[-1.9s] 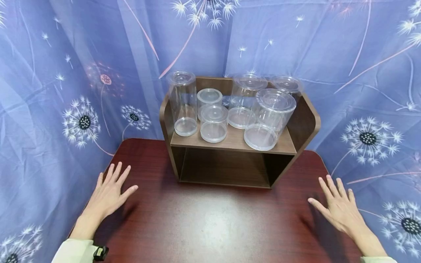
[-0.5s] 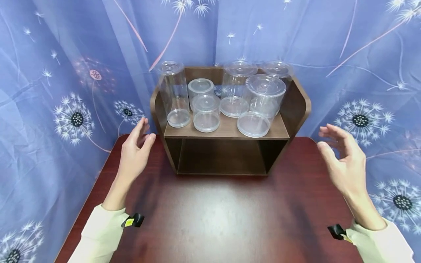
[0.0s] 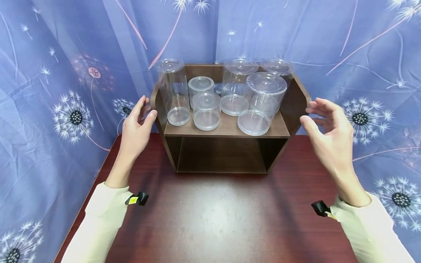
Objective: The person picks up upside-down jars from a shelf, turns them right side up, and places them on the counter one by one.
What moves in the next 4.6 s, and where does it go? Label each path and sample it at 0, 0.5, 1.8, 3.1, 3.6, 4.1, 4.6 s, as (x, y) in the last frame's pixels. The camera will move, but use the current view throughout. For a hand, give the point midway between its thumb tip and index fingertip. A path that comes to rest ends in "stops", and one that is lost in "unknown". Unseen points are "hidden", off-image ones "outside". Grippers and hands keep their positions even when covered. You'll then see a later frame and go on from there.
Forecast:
wide clear plastic jar: (261, 103) (261, 103) (260, 103) (270, 111) (280, 130) (285, 150) (287, 164)
right hand: (311, 109) (287, 96) (270, 89) (282, 100) (293, 121) (300, 143) (303, 157)

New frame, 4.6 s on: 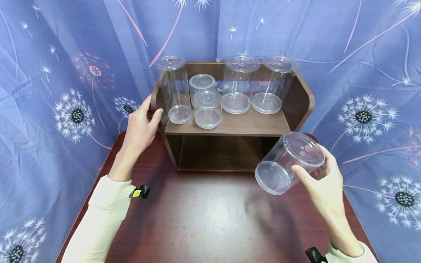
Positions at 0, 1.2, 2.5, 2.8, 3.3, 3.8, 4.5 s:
wide clear plastic jar: (289, 163) (264, 175) (249, 180) (245, 180) (238, 182) (233, 183) (228, 183)
left hand: (161, 102) (155, 114) (189, 171) (201, 180) (211, 188) stops
right hand: (306, 156) (283, 170) (268, 176) (264, 177) (259, 179) (254, 180) (252, 181)

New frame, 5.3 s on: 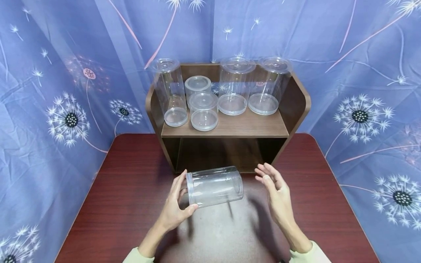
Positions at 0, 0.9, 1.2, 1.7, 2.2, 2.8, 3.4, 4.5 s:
wide clear plastic jar: (214, 186) (185, 194) (180, 195) (174, 197) (166, 195) (147, 189) (140, 187) (143, 187)
left hand: (194, 188) (172, 190) (170, 191) (165, 192) (160, 189) (143, 181) (135, 179) (140, 178)
right hand: (266, 170) (313, 122) (313, 106) (308, 95) stops

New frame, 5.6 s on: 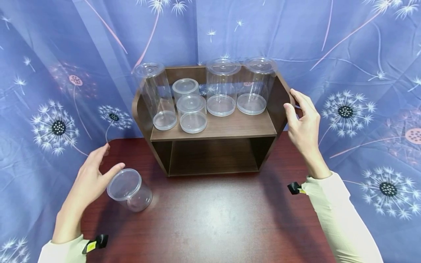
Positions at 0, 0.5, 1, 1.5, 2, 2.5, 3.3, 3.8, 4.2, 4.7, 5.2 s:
tall narrow clear plastic jar: (157, 96) (157, 96) (157, 96) (157, 96) (157, 96) (157, 96) (154, 97) (149, 105) (154, 119) (170, 144) (181, 159)
left hand: (117, 154) (115, 110) (130, 79) (144, 71) (149, 69) (150, 70) (145, 70) (138, 79) (142, 96) (162, 123) (175, 141)

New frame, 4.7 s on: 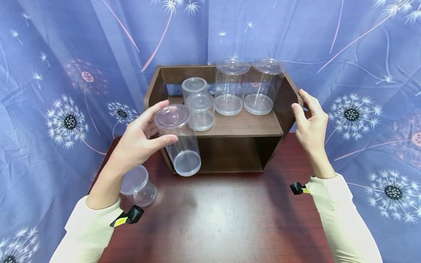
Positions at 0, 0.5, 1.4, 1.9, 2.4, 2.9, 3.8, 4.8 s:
tall narrow clear plastic jar: (180, 140) (189, 155) (205, 172) (205, 175) (204, 174) (207, 175) (212, 176) (219, 179)
left hand: (174, 119) (185, 137) (197, 157) (194, 160) (189, 164) (191, 164) (196, 164) (199, 168)
right hand: (300, 97) (300, 97) (300, 98) (306, 107) (308, 132) (272, 164) (239, 189) (239, 191)

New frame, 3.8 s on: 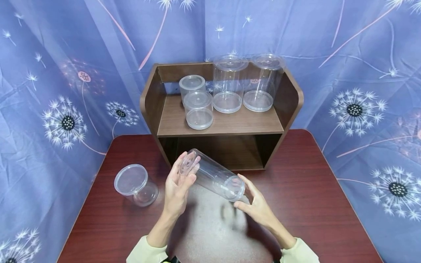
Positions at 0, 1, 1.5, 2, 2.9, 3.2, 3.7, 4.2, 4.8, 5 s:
tall narrow clear plastic jar: (212, 175) (218, 178) (227, 178) (239, 174) (267, 175) (278, 173) (287, 177) (296, 178) (311, 176) (317, 176)
left hand: (194, 164) (198, 168) (199, 171) (186, 160) (138, 120) (136, 105) (146, 95) (148, 97) stops
right hand: (239, 189) (239, 190) (247, 186) (262, 182) (295, 177) (307, 175) (318, 176) (327, 175) (340, 173) (345, 171)

